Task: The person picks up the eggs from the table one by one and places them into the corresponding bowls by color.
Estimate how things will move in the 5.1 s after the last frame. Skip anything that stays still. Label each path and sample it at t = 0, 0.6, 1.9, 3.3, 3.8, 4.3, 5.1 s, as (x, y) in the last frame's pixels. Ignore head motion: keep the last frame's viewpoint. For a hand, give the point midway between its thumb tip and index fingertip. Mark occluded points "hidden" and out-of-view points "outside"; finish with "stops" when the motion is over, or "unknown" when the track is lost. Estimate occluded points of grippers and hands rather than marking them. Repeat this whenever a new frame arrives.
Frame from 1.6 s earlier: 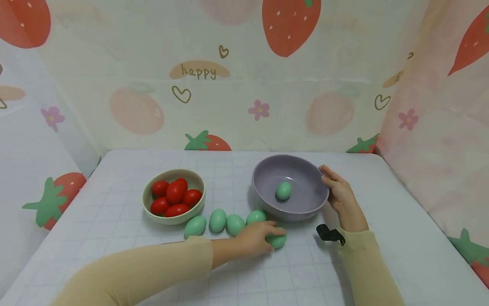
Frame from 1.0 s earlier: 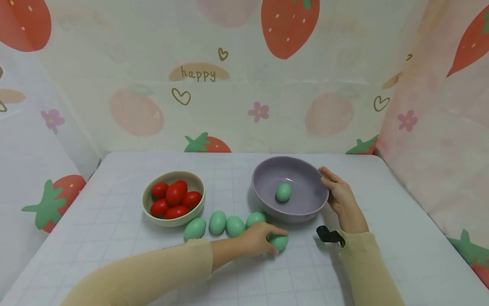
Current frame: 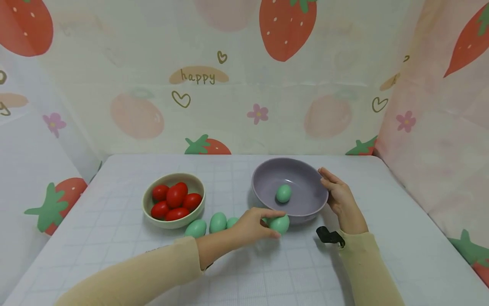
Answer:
green egg: (279, 224) (277, 199) (276, 174) (278, 184) stops
left hand: (277, 219) (276, 195) (274, 171) (276, 181) (274, 178) (268, 172) (240, 182)

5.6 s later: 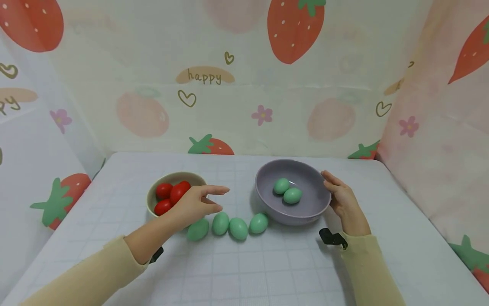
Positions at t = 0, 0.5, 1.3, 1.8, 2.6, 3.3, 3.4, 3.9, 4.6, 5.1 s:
green egg: (198, 229) (198, 229) (201, 228) (202, 231) (203, 232) (220, 219) (224, 215) (234, 208) (255, 202) (270, 197)
left hand: (224, 195) (206, 216) (201, 227) (204, 229) (208, 228) (224, 214) (227, 212) (237, 204) (256, 199) (269, 196)

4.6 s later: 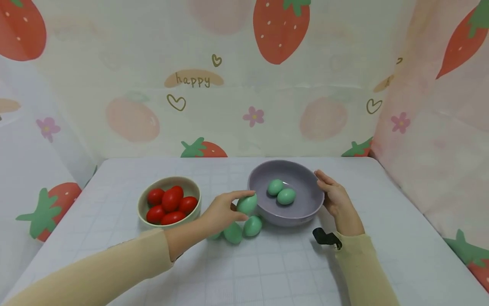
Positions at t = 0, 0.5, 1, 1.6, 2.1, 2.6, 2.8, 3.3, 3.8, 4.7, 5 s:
green egg: (247, 205) (262, 199) (274, 193) (286, 204) (287, 211) (286, 212) (286, 211) (283, 210) (276, 205) stops
left hand: (249, 201) (261, 197) (272, 192) (284, 203) (283, 208) (281, 207) (281, 207) (280, 206) (276, 199) (239, 205) (230, 211)

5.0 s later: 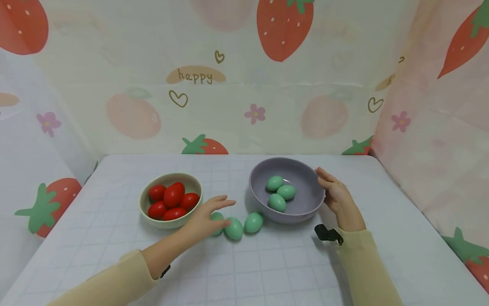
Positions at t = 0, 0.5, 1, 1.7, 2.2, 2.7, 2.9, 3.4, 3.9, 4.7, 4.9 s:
green egg: (216, 224) (216, 224) (216, 224) (216, 225) (216, 225) (219, 220) (222, 217) (232, 211) (245, 202) (264, 196) (270, 196)
left hand: (232, 208) (223, 218) (220, 220) (220, 221) (220, 220) (222, 215) (225, 211) (235, 207) (246, 199) (264, 194) (269, 193)

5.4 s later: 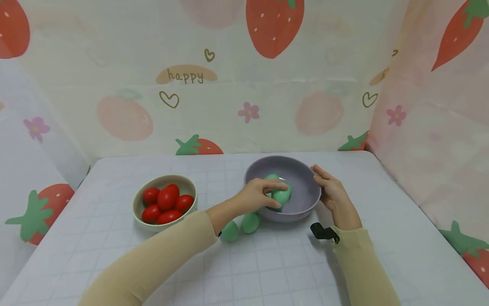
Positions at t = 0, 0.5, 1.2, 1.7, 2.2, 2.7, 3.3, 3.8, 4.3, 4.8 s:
green egg: (280, 195) (291, 202) (293, 208) (292, 207) stops
left hand: (279, 194) (289, 202) (291, 207) (290, 208) (289, 205) (278, 196) (253, 195) (238, 208) (233, 222) (234, 224)

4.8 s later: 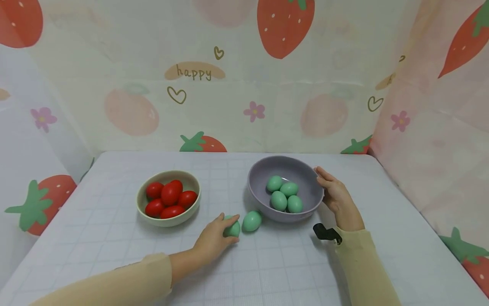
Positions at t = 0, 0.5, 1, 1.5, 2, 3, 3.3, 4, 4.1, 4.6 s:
green egg: (232, 227) (232, 226) (233, 227) (237, 214) (249, 202) (272, 184) (281, 185) (297, 189) (299, 189) (306, 188)
left hand: (237, 222) (236, 223) (237, 223) (240, 209) (250, 197) (272, 182) (280, 183) (296, 187) (297, 187) (303, 185)

